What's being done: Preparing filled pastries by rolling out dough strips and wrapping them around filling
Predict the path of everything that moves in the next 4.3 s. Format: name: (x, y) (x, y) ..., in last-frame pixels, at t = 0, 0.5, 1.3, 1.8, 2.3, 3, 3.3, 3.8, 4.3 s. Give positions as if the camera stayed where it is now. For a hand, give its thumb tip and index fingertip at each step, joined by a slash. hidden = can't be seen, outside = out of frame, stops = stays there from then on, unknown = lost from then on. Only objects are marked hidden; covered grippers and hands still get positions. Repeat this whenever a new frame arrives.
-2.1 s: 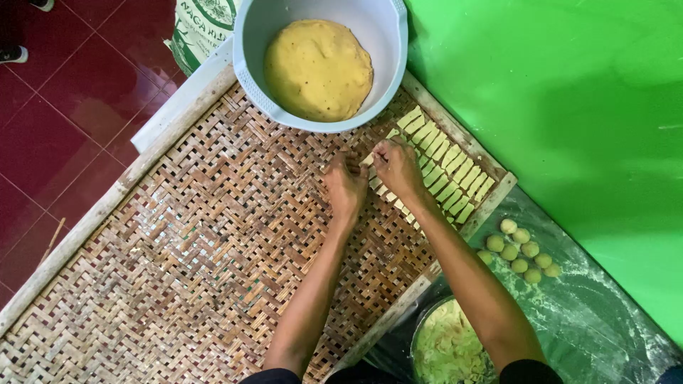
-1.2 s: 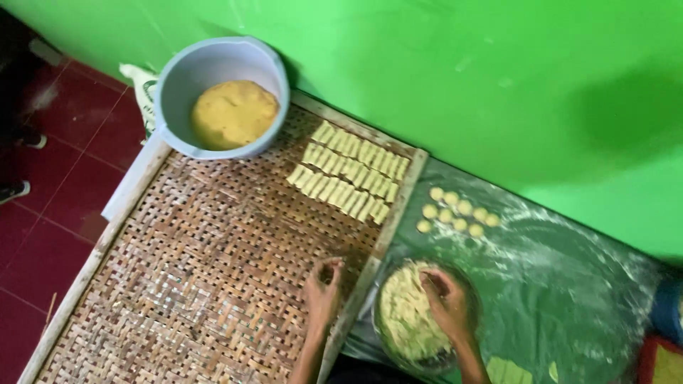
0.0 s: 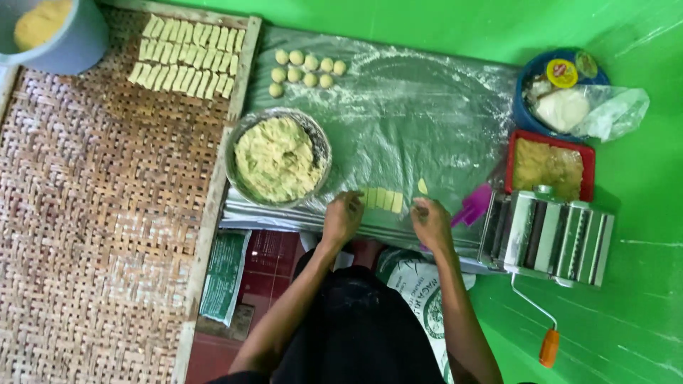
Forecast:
pale dough strip: (398, 203) (401, 201) (406, 198) (319, 182) (217, 129) (226, 106) (223, 104) (224, 108) (219, 99)
pale dough strip: (388, 201) hidden hidden (313, 205) (220, 154) hidden hidden hidden (192, 111)
left hand: (358, 206)/(360, 199) (384, 206)/(389, 193) (393, 194)/(394, 191) (310, 193)/(315, 186) (217, 141)/(225, 144) (228, 118)/(231, 121) (222, 116)/(225, 124) (223, 114)/(220, 123) (205, 114)/(198, 100)
right hand: (411, 212)/(414, 202) (394, 204)/(399, 198) (401, 201)/(407, 193) (321, 176)/(324, 171) (229, 124)/(229, 121) (232, 103)/(234, 100) (231, 102)/(231, 98) (233, 104)/(232, 99) (221, 98)/(223, 95)

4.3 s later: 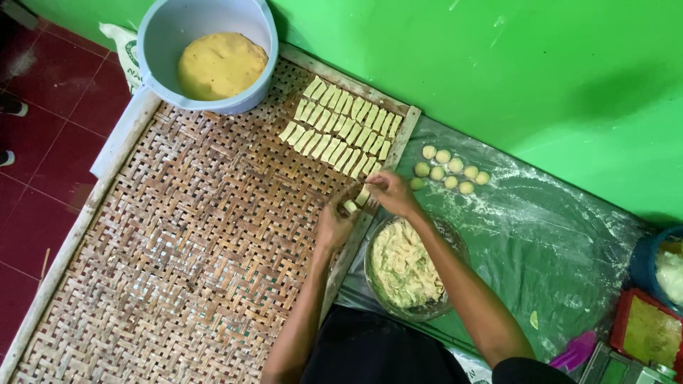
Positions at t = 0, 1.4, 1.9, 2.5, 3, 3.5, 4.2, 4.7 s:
pale dough strip: (350, 206) (359, 189) (366, 178) stops
pale dough strip: hidden hidden hidden (498, 323) hidden hidden (514, 319) (497, 283)
pale dough strip: hidden hidden hidden (489, 321) hidden hidden (487, 300) (472, 298)
left hand: (361, 212)/(353, 191) (360, 196)/(352, 191) (356, 199)/(350, 192) (373, 227)/(368, 223) (493, 307)/(501, 298) (495, 303)/(489, 295) (492, 304)/(495, 298) (478, 282)/(479, 282)
right hand: (369, 189)/(368, 184) (363, 185)/(363, 180) (376, 179)/(370, 176) (524, 292)/(524, 286) (485, 307)/(491, 300) (493, 304)/(499, 299) (510, 318)/(511, 315) (502, 276)/(498, 271)

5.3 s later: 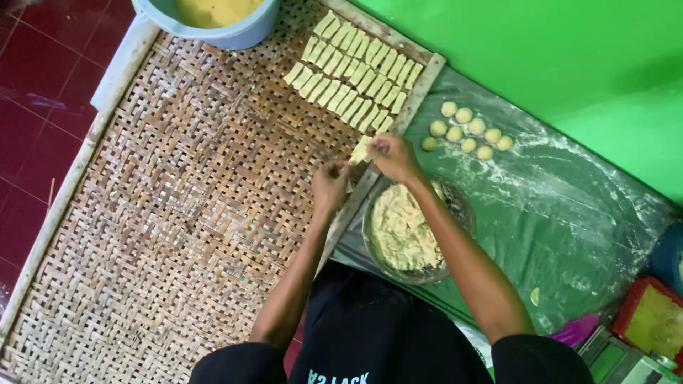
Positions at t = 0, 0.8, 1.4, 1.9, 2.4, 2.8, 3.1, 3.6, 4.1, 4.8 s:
pale dough strip: (359, 153) (345, 141) stops
pale dough strip: (349, 186) (340, 175) (333, 166) (340, 154) (337, 143) (335, 142) (337, 141) (333, 129) stops
tapered dough strip: (535, 297) (535, 297) (535, 297) (535, 297) (535, 297) (535, 297) (535, 297) (535, 297) (527, 297) (518, 298)
left hand: (355, 168)/(353, 169) (345, 154)/(341, 156) (331, 167)/(324, 150) (332, 164)/(323, 153) (337, 151)/(331, 145) (334, 147)/(328, 139) (335, 148)/(329, 144) (326, 145)/(322, 140) (406, 226)/(407, 220) (466, 294)/(470, 283)
right hand: (367, 151)/(368, 148) (355, 138)/(356, 136) (342, 170)/(343, 165) (344, 157)/(347, 155) (347, 138)/(350, 139) (348, 138)/(352, 136) (350, 133)/(349, 130) (403, 154)/(404, 153) (527, 300)/(526, 300) (516, 305)/(525, 303)

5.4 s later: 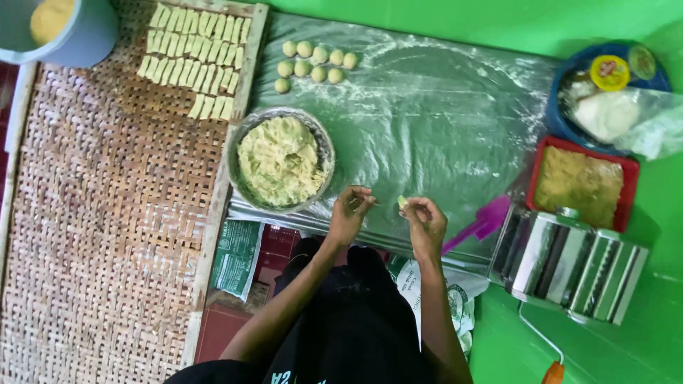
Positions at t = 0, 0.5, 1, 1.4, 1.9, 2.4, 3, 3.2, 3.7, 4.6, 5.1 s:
tapered dough strip: (402, 203) (303, 177) (179, 103) (174, 84) (174, 85) (165, 91) stops
pale dough strip: (370, 199) (310, 199) hidden hidden hidden hidden (161, 88) (168, 88) (166, 82) (172, 85) (152, 92)
left hand: (373, 199)/(369, 192) (289, 170)/(315, 181) (200, 121)/(204, 121) (188, 101)/(194, 102) (185, 105)/(188, 103) (175, 91)/(169, 91) (164, 86)/(162, 87) (177, 95)/(170, 96) (181, 96)/(173, 95) (190, 104)/(188, 101) (180, 110)/(181, 106)
right hand: (404, 207)/(410, 203) (315, 181)/(310, 167) (200, 105)/(199, 93) (196, 82)/(194, 76) (196, 81)/(193, 78) (184, 63)/(177, 57) (180, 93)/(179, 84) (182, 82)/(182, 79) (180, 80)/(177, 73) (189, 81)/(186, 77) (204, 68)/(204, 63)

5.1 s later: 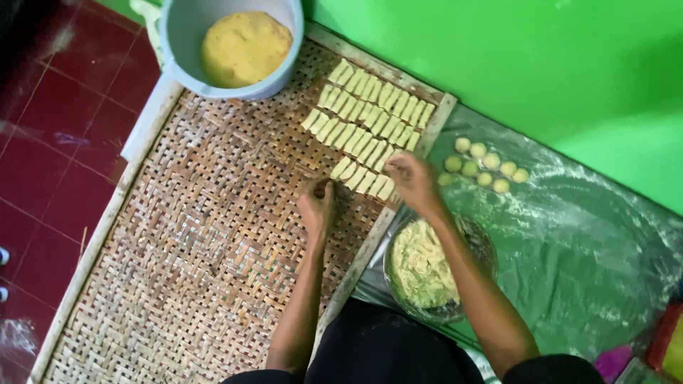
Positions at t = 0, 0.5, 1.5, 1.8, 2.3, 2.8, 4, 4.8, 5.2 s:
small dough ball: (445, 179) (445, 179) (445, 179) (445, 179) (440, 173) (509, 292) outside outside outside
metal bowl of dough: (440, 267) (440, 267) (412, 266) (402, 243) (400, 272) stops
left hand: (331, 185)/(329, 179) (372, 266)/(364, 255) (417, 310)/(420, 299) (404, 294)/(405, 292) (422, 307)/(426, 300) (501, 288)/(492, 272) outside outside outside
right hand: (387, 168)/(388, 162) (498, 268)/(500, 261) (445, 273)/(442, 264) (440, 200)/(439, 196) (436, 173)/(432, 170) (497, 292)/(498, 276) outside outside outside

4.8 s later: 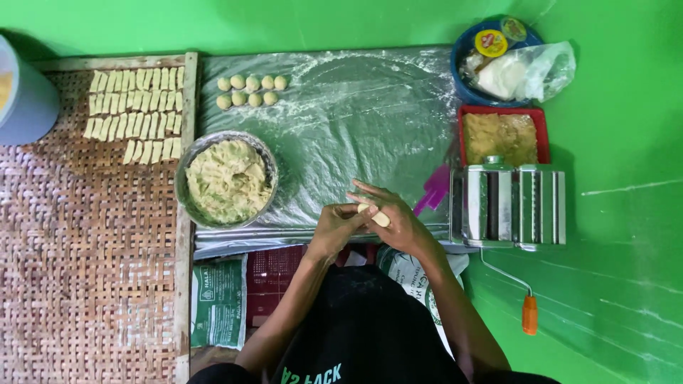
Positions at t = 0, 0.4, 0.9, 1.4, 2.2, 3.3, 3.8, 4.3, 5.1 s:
small dough ball: (375, 215) (358, 221) (312, 226) (267, 226) (271, 199) (266, 184) (269, 189) (276, 187) (276, 190)
left hand: (373, 210)/(372, 215) (363, 221)/(362, 222) (331, 225)/(328, 236) (285, 213)/(290, 219) (290, 188)/(292, 192) (279, 188)/(281, 186) (286, 192)/(284, 193) (282, 187)/(281, 185) (289, 193)/(289, 192)
right hand: (363, 217)/(351, 199) (346, 225)/(335, 207) (306, 231)/(294, 207) (274, 228)/(258, 211) (273, 203)/(265, 188) (291, 175)/(295, 185) (293, 185)/(299, 177) (288, 194)/(297, 179) (296, 198)/(303, 184)

